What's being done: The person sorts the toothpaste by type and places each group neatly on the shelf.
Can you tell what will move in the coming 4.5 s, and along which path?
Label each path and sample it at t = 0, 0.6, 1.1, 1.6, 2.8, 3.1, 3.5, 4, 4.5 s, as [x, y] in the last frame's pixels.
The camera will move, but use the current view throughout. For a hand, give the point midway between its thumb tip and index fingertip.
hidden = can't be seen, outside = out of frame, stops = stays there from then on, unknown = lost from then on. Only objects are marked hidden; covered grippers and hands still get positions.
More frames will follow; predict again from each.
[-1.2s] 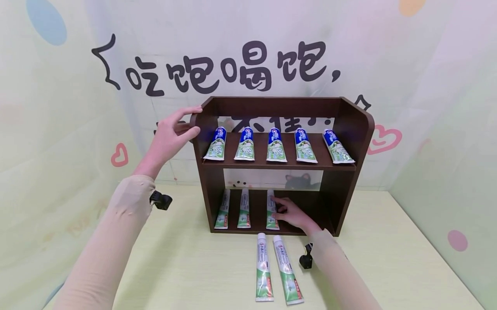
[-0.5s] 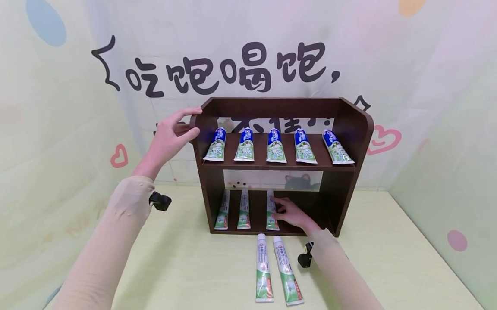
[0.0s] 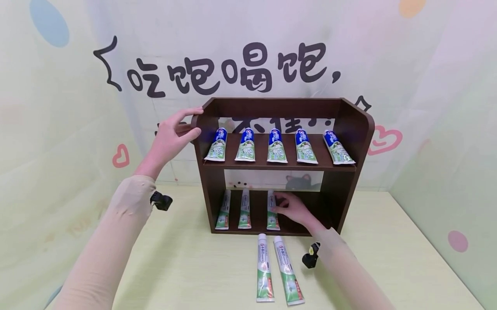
white and green toothpaste tube: [288, 272] [288, 272] [288, 272] [288, 272] [288, 272] [287, 272] [286, 271] [287, 268] [290, 248]
right hand: [265, 200] [265, 203] [271, 217] [277, 233] [276, 259] [274, 260] [271, 260] [274, 257] [279, 239]

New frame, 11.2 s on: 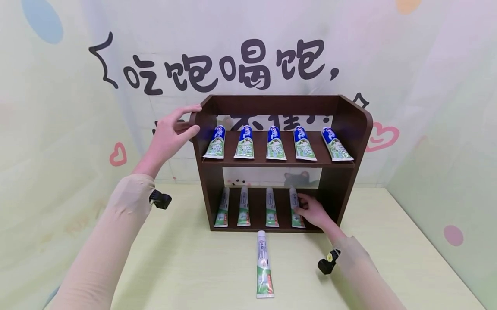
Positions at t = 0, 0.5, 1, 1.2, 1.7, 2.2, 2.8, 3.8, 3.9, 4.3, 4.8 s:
right hand: [288, 201] [279, 201] [269, 214] [266, 219] [263, 229] [260, 234] [255, 242] [252, 252] [252, 252] [249, 253] [247, 254]

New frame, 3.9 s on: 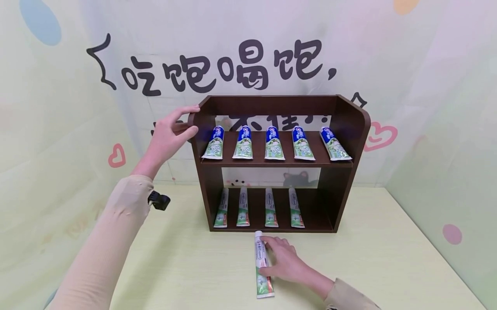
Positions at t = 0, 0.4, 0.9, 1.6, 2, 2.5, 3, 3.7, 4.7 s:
white and green toothpaste tube: [262, 265] [261, 265] [259, 265] [258, 266] [257, 266] [259, 265] [260, 265] [262, 255] [276, 225]
right hand: [251, 253] [249, 253] [246, 255] [244, 259] [245, 259] [249, 258] [253, 259] [258, 258] [271, 235]

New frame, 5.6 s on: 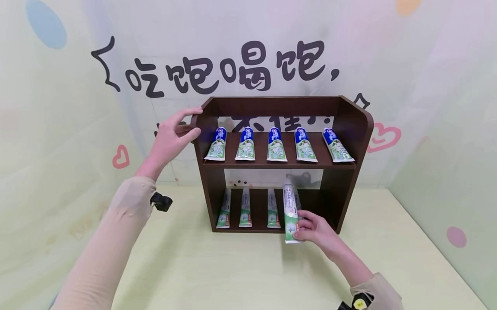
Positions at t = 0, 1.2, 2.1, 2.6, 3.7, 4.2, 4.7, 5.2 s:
white and green toothpaste tube: [291, 213] [309, 206] [320, 219] [324, 221] [323, 223] [322, 220] [320, 216] [320, 212]
right hand: [285, 223] [303, 220] [317, 231] [320, 235] [319, 236] [318, 233] [316, 228] [315, 224]

